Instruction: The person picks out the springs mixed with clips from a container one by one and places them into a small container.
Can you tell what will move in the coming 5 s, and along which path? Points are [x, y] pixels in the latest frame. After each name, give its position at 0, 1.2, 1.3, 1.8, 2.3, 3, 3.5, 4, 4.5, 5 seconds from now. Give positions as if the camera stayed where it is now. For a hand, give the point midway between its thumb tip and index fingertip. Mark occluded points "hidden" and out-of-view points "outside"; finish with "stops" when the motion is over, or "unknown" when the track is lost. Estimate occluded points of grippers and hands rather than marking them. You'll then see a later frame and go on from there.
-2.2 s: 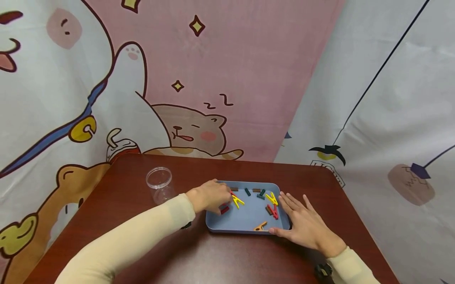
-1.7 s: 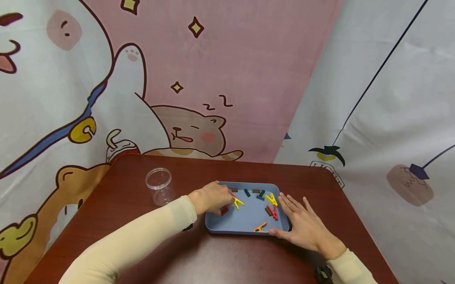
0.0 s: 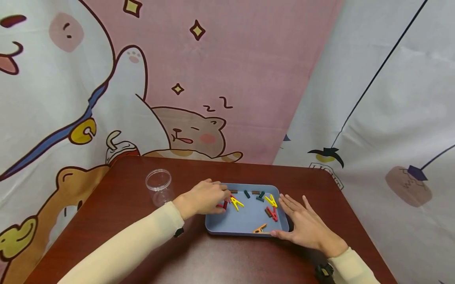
red spring: [225, 205] [206, 191] [204, 190] [190, 183] [177, 178] [165, 176] [161, 177] [161, 177] [171, 193] [171, 193]
left hand: [231, 206] [210, 194] [208, 193] [194, 185] [180, 181] [167, 179] stops

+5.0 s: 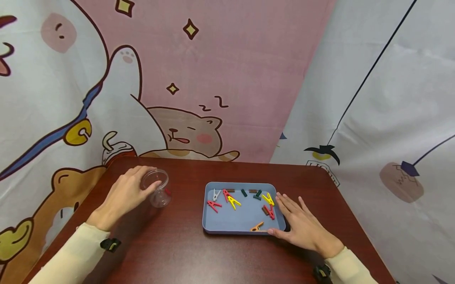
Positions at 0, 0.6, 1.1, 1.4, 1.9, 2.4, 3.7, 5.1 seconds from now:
left hand: [162, 177] [174, 179] [191, 183] [202, 185] [219, 187] [228, 189] [242, 190] [237, 190]

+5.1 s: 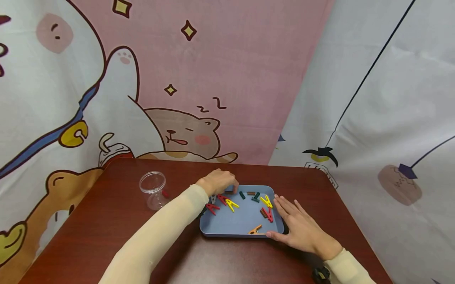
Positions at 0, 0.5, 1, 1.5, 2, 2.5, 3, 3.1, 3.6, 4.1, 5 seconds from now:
brown spring: [229, 192] [229, 193] [230, 192] [229, 191] [226, 188] [218, 181] [206, 177] [203, 176] [188, 175] [173, 175] [155, 178]
left hand: [235, 192] [236, 194] [237, 194] [234, 193] [231, 190] [223, 184] [211, 178] [208, 177] [193, 175] [177, 175] [161, 179]

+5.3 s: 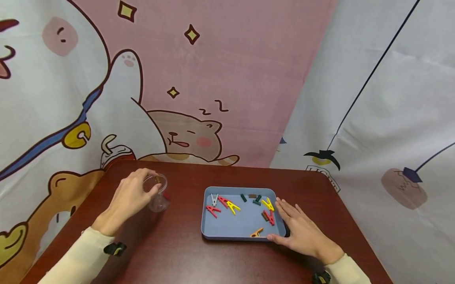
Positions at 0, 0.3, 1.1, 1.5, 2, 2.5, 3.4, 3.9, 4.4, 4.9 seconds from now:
left hand: [161, 181] [161, 181] [160, 179] [161, 179] [161, 180] [170, 180] [205, 189] [220, 190] [232, 194] [242, 198]

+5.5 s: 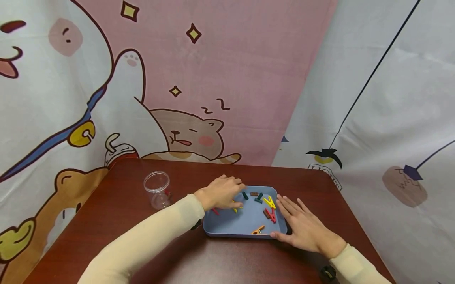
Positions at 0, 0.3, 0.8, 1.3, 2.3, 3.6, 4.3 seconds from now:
dark green spring: [245, 196] [245, 196] [245, 196] [244, 198] [245, 200] [240, 197] [230, 194]
left hand: [250, 198] [251, 199] [252, 200] [252, 204] [251, 204] [246, 202] [236, 197]

